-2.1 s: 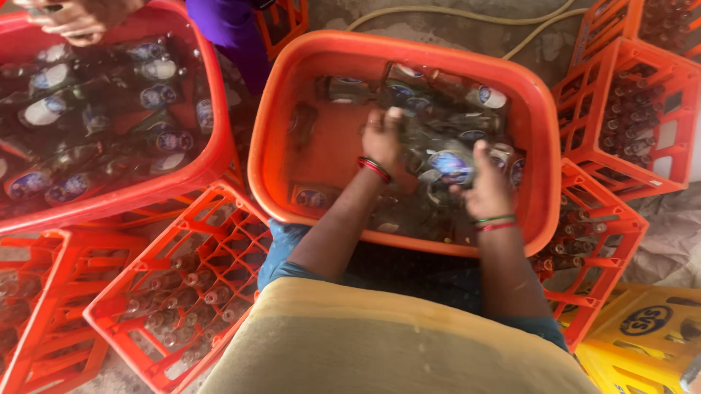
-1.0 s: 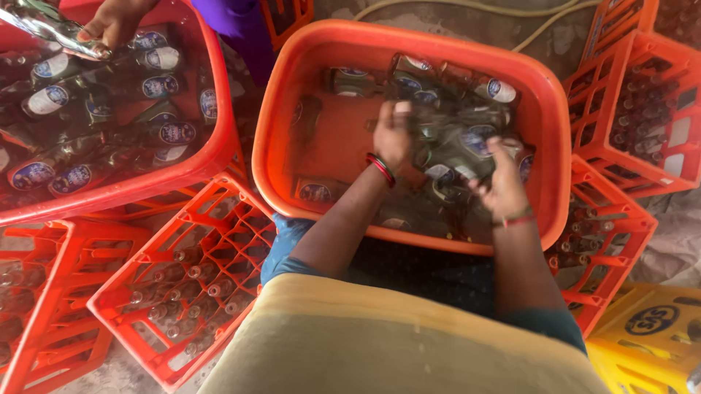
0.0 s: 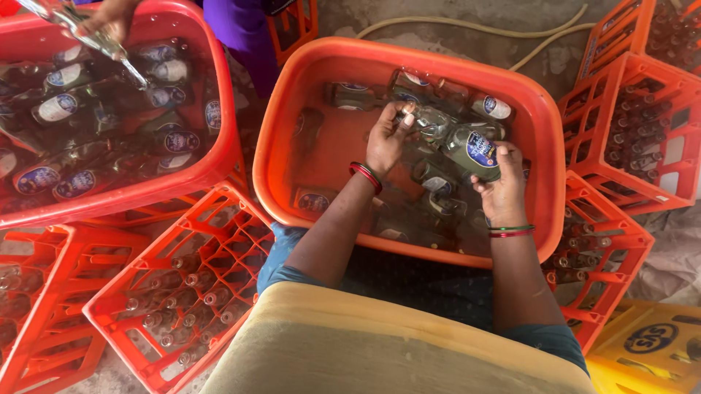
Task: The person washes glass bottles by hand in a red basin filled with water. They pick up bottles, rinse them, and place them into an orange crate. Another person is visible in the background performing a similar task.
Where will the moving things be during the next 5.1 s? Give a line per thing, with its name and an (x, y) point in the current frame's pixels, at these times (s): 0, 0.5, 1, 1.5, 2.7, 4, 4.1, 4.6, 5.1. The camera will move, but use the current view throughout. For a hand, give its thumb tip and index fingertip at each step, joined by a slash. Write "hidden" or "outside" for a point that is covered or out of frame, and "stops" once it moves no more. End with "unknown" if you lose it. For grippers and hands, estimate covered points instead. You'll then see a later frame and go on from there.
left hand: (412, 118)/(412, 108) (395, 123)/(409, 118) (406, 125)/(422, 128) (406, 126)/(422, 130) (406, 126)/(426, 136) (409, 130)/(427, 138) (408, 131)/(427, 138) (410, 124)/(429, 131) (409, 123)/(430, 131)
right hand: (505, 148)/(499, 146) (472, 164)/(491, 146) (473, 163)/(492, 143) (472, 164)/(492, 144) (478, 161)/(508, 138) (485, 160)/(515, 137) (484, 160)/(514, 136) stops

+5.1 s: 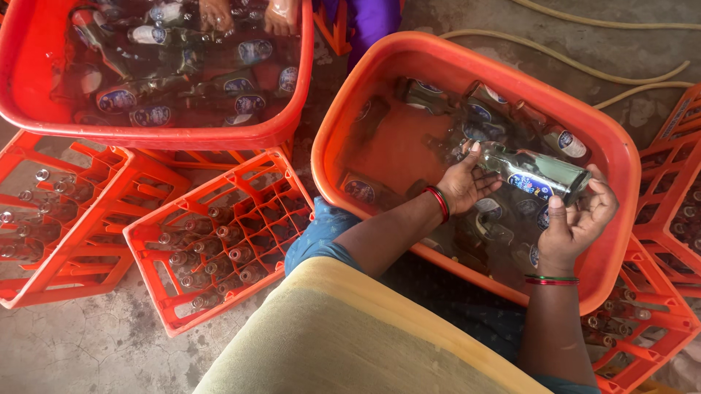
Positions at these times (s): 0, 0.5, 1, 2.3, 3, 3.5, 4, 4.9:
glass bottle with blue and white label: (530, 171) (532, 172) (533, 173) (540, 177) (544, 179) (551, 170) (531, 180) (593, 373)
left hand: (477, 144)/(494, 157) (477, 146)/(494, 159) (477, 146)/(494, 159) (482, 149)/(501, 162) (481, 148)/(504, 162) (489, 142)/(515, 167) (533, 198)/(521, 150) (407, 138)/(405, 127)
right hand: (553, 196)/(592, 186) (554, 198)/(592, 187) (554, 198)/(590, 188) (567, 201)/(602, 187) (543, 185)/(600, 166) (551, 178)/(599, 165) (535, 218)/(577, 198) (591, 363)/(623, 366)

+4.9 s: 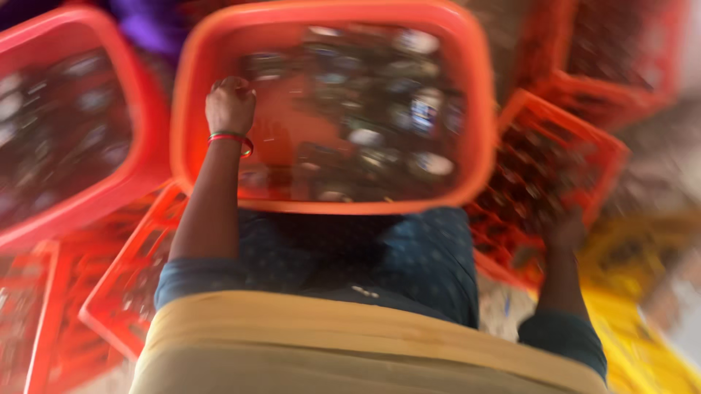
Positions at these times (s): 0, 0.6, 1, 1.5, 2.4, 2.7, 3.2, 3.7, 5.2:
glass bottle with blue and white label: (544, 217) (526, 188) hidden hidden hidden hidden hidden hidden hidden
glass bottle with blue and white label: (183, 97) (198, 93) (209, 114) (212, 114) (319, 118) (298, 109) (285, 115) (250, 119) (249, 113)
left hand: (253, 93)/(244, 83) (216, 110)/(203, 106) (226, 111)/(220, 110) (229, 73)/(227, 72) (299, 87)/(305, 81) (299, 85)/(308, 83) (308, 94)/(306, 93) (307, 93)/(318, 95) (300, 87)/(303, 94)
right hand: (539, 209)/(568, 197) (510, 200)/(534, 191) (552, 178)/(563, 171) (525, 116)/(526, 111) (379, 82)/(374, 94) (394, 75)/(386, 95) (394, 72)/(401, 84) (339, 83)/(356, 79) (351, 85)/(372, 73)

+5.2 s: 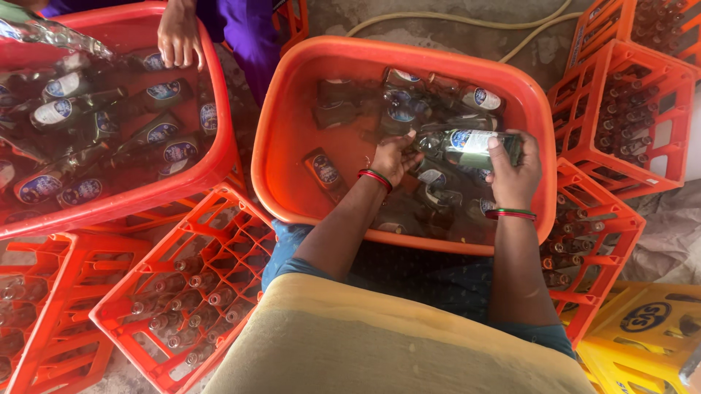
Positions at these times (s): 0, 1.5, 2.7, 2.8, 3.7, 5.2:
glass bottle with blue and white label: (466, 147) (469, 146) (466, 153) (449, 152) (454, 164) (450, 145)
left hand: (412, 132)/(409, 138) (412, 131)/(403, 132) (433, 156)/(417, 132) (424, 154)/(414, 132) (409, 131)/(415, 137) (414, 116)/(409, 118)
right hand: (492, 140)/(506, 134) (495, 144)/(513, 130) (507, 142)/(498, 148) (512, 143)/(499, 150) (494, 148)/(491, 151) (489, 143)/(486, 144)

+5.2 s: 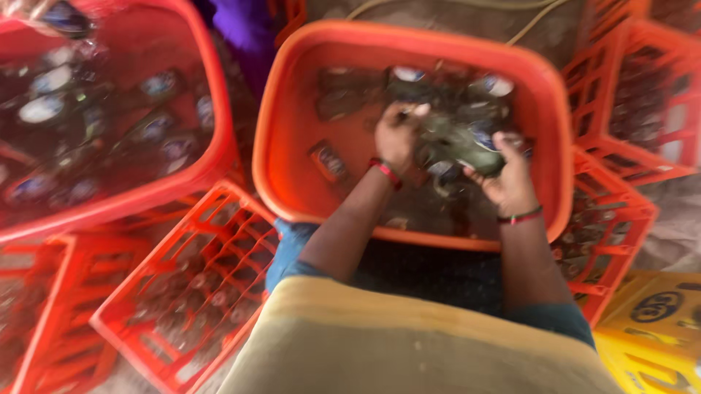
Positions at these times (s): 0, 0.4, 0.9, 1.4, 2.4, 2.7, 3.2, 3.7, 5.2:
glass bottle with blue and white label: (457, 140) (465, 135) (467, 135) (471, 130) (476, 129) (477, 130) (479, 131) (480, 130) (422, 139)
left hand: (420, 109)/(415, 111) (418, 102)/(405, 109) (419, 115)/(423, 114) (419, 113)/(434, 120) (423, 116)/(436, 127) (423, 117)/(438, 128) (425, 117)/(439, 128) (425, 118)/(443, 129) (391, 117)/(395, 128)
right hand: (498, 138)/(495, 139) (512, 133)/(510, 128) (520, 127)/(510, 133) (505, 134)/(520, 119) (509, 131)/(526, 117) (511, 131)/(529, 116) (513, 130)/(531, 116) (514, 130)/(531, 116) (447, 142)/(460, 128)

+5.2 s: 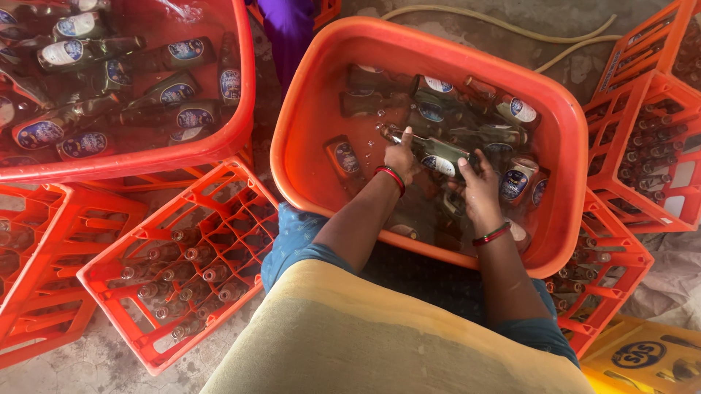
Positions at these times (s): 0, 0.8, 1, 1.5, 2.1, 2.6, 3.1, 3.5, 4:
glass bottle with blue and white label: (436, 155) (428, 139) (458, 141) (484, 148) (491, 148) (486, 156) (472, 153) (507, 123) (644, 213)
left hand: (408, 129)/(409, 140) (423, 109)/(402, 112) (422, 111)/(430, 122) (436, 125)/(452, 147) (440, 130)/(463, 161) (440, 129)/(463, 156) (441, 112)/(473, 127) (512, 172)/(513, 99) (592, 226)/(625, 183)
right hand: (462, 162)/(474, 150) (440, 173)/(454, 149) (477, 165)/(500, 140) (504, 155)/(532, 131) (495, 157)/(541, 130) (469, 171)/(531, 140) (455, 181)/(507, 160) (485, 181)/(539, 157) (651, 212)/(673, 212)

